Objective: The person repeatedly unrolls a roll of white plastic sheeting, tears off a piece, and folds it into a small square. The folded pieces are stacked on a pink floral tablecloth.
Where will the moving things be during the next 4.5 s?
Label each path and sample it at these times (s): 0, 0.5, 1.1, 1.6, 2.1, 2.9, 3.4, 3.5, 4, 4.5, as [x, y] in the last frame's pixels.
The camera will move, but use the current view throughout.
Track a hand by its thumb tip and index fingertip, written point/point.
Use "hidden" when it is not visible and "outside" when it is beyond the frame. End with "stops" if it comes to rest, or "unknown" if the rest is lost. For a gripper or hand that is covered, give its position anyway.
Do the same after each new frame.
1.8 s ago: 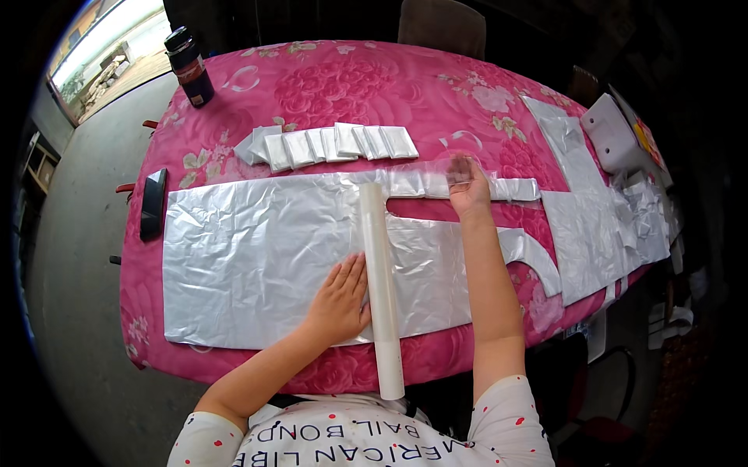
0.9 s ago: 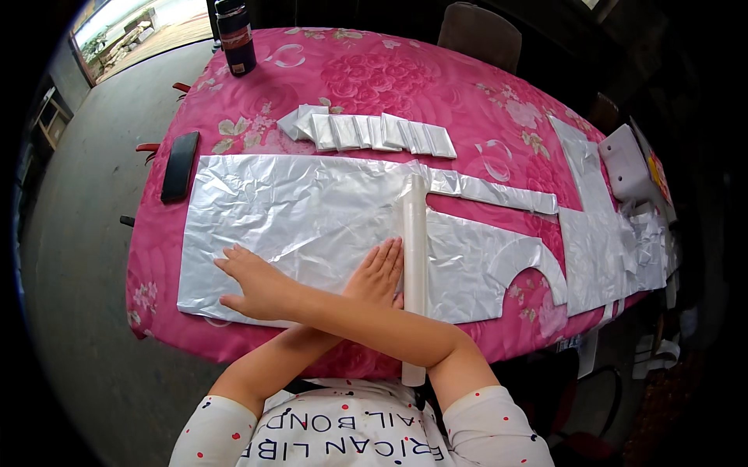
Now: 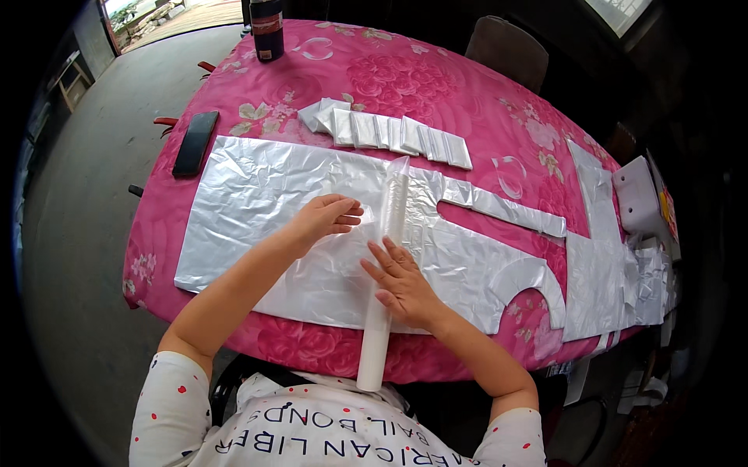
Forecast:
white plastic tube: [385, 278] [249, 254] [218, 236] [330, 230] [316, 314] [303, 334] [318, 380] [325, 347] [370, 281] [368, 287]
thin white plastic sheet: [302, 228] [238, 236] [220, 224] [335, 215] [330, 300] [327, 311] [431, 266] [394, 267] [367, 254] [364, 259]
left hand: [349, 199]/[358, 206] [211, 292]/[222, 285] [224, 326]/[193, 287] [294, 317]/[305, 297] [267, 367]/[296, 361] [255, 387]/[285, 375] [241, 396]/[254, 372] [270, 353]/[287, 327] [333, 363]/[350, 315] [350, 378]/[359, 326]
right hand: [373, 291]/[363, 260] [260, 279]/[247, 246] [205, 235]/[232, 191] [298, 220]/[318, 197] [407, 219]/[405, 216] [401, 241]/[398, 246] [496, 220]/[493, 223] [462, 213]/[459, 217] [413, 199]/[411, 203] [380, 306]/[378, 275]

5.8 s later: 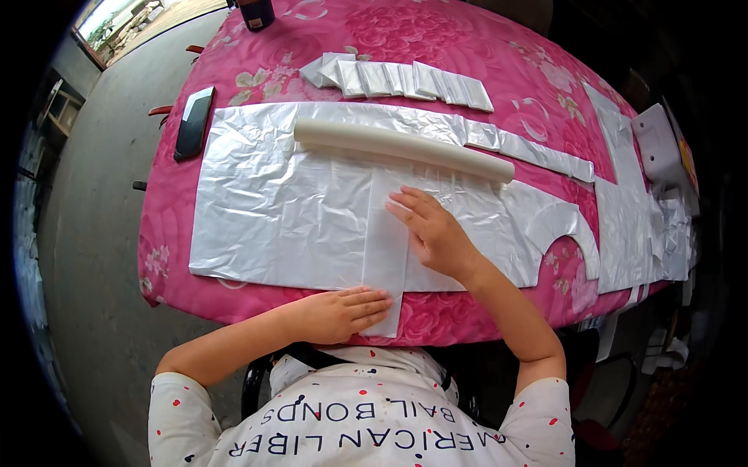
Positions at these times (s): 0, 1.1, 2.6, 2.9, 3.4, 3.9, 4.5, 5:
thin white plastic sheet: [387, 243] [389, 210] [381, 253] [380, 264] [380, 236] stops
left hand: [359, 329]/[386, 312] [370, 243]/[368, 210] [363, 304]/[381, 281] [353, 297]/[376, 276] [363, 256]/[352, 217] [362, 246]/[357, 206] [405, 278]/[381, 209] [342, 298]/[342, 262]
right hand: [417, 229]/[392, 203] [405, 228]/[406, 240] [398, 279]/[384, 270] [399, 285]/[386, 274] [393, 240]/[401, 254] [391, 237]/[402, 256] [393, 254]/[404, 259] [366, 239]/[374, 209]

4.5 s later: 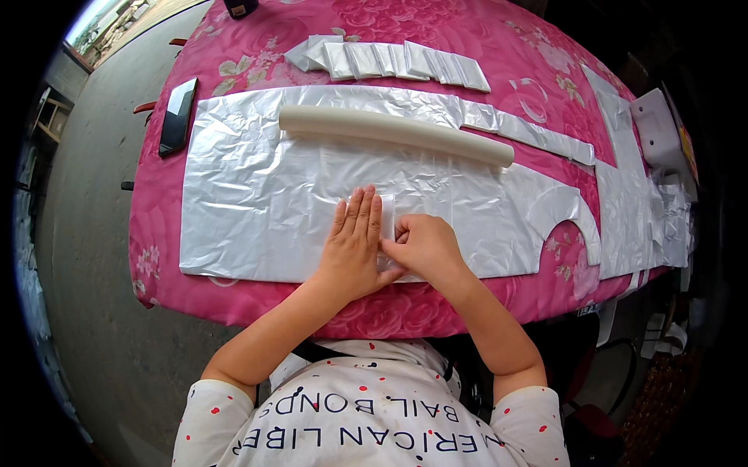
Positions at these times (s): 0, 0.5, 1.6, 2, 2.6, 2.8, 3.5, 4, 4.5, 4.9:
white plastic tube: [399, 132] [399, 132] [399, 132] [399, 132] [395, 162] [396, 215] [431, 214] [432, 215] [432, 214] [439, 214]
thin white plastic sheet: [374, 228] [372, 223] [392, 163] [470, 79] [484, 75] stops
thin white plastic sheet: [334, 184] [334, 184] [334, 184] [334, 184] [334, 184] [334, 184] [334, 184] [446, 194] [464, 198] [416, 195]
left hand: [402, 267]/[375, 196] [337, 290]/[336, 253] [307, 329]/[309, 311] [307, 325]/[312, 309] [344, 304]/[350, 280] [384, 278]/[385, 223] [436, 271]/[447, 221] [438, 271]/[447, 223] [442, 270]/[452, 222] [429, 233]/[430, 230]
right hand: [388, 243]/[401, 247] [360, 228]/[367, 196] [415, 162]/[416, 157] [479, 79]/[488, 80] [445, 233]/[453, 199] [419, 273]/[422, 240] [516, 203]/[537, 185] [577, 221]/[581, 213] [574, 217]/[576, 214] [413, 304]/[411, 266]

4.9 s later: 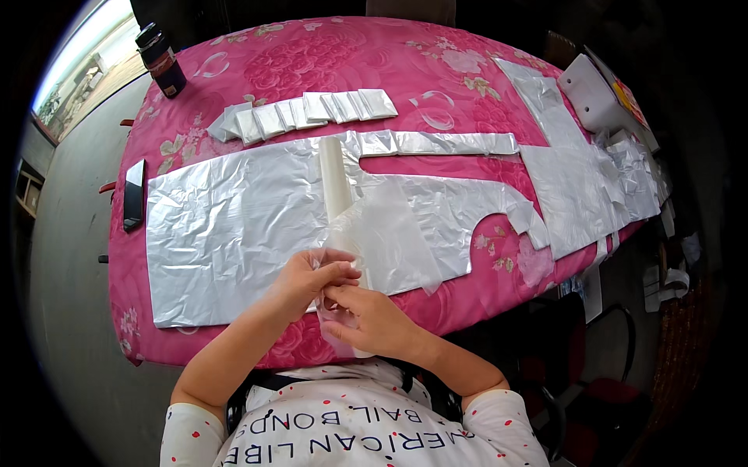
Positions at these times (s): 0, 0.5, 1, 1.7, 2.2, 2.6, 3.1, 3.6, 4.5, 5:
white plastic tube: [345, 243] [351, 248] [363, 250] [357, 252] [358, 250] [358, 250] [358, 250] [358, 250] [252, 262] [189, 278]
thin white plastic sheet: [321, 231] [265, 238] [264, 237] [254, 235] [257, 233] [257, 232] [254, 232] [242, 232] [223, 242] [198, 254]
left hand: [337, 262]/[342, 259] [173, 277]/[176, 276] [192, 251]/[192, 232] [340, 252]/[335, 218] [343, 253]/[336, 218] [345, 254]/[337, 218] [351, 251]/[340, 217] [332, 233]/[326, 199] [171, 230]/[197, 226] [163, 345]/[173, 330]
right hand: [330, 325]/[323, 293] [356, 341]/[384, 333] [373, 344]/[394, 337] [366, 328]/[392, 326] [356, 144]/[348, 151] [485, 106]/[474, 98] [174, 217]/[176, 199] [242, 302]/[220, 259] [223, 331]/[205, 320] [193, 296]/[176, 274]

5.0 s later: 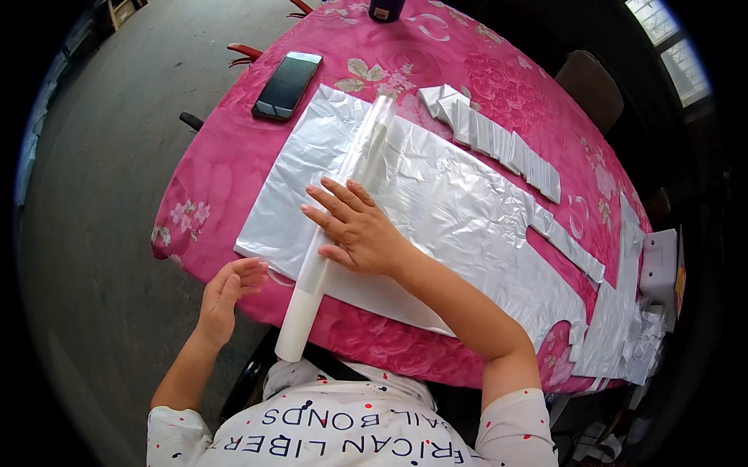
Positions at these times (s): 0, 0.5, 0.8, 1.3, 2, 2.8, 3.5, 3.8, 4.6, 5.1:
white plastic tube: [331, 228] [290, 206] [352, 240] [439, 257] [363, 313] [362, 323] [384, 360] [450, 301] [452, 300] [505, 291]
thin white plastic sheet: [335, 198] [299, 187] [365, 193] [437, 225] [387, 291] [380, 303] [479, 274] [438, 265] [444, 263] [435, 273]
left hand: [238, 275]/[256, 260] [271, 319]/[255, 273] [317, 353]/[336, 327] [385, 361]/[385, 339] [328, 352]/[337, 358] [324, 380]/[334, 356] [308, 371]/[327, 347] [414, 307]/[435, 291] [405, 374]/[429, 328] [391, 370]/[430, 342]
right hand: [318, 247]/[308, 208] [274, 196]/[318, 150] [347, 198]/[355, 175] [420, 267]/[418, 228] [492, 233]/[485, 227] [453, 254]/[451, 259] [543, 236]/[538, 238] [502, 215]/[499, 216] [449, 313]/[456, 287] [500, 314]/[514, 288]

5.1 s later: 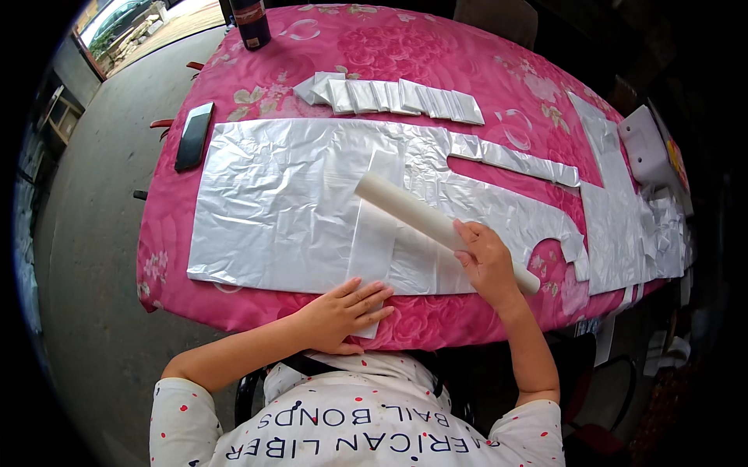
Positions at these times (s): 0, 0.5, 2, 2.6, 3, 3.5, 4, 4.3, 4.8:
white plastic tube: [448, 231] [383, 174] [381, 167] stops
thin white plastic sheet: [375, 242] [376, 246] [379, 227] [377, 225] [380, 228] [379, 264] [374, 241] stops
left hand: [365, 351]/[392, 311] [373, 355]/[397, 323] [360, 265]/[359, 242] [389, 282]/[378, 237] [366, 265]/[375, 228] [360, 301]/[380, 273] [367, 256]/[350, 228] [366, 253]/[342, 217] [406, 282]/[379, 215]
right hand: [457, 257]/[454, 224] [390, 188]/[374, 163] [392, 251]/[392, 255] [387, 250]/[396, 247] [401, 249]/[380, 222] [401, 280]/[385, 271] [389, 247]/[396, 253] [387, 245]/[398, 254] [386, 255]/[397, 256]

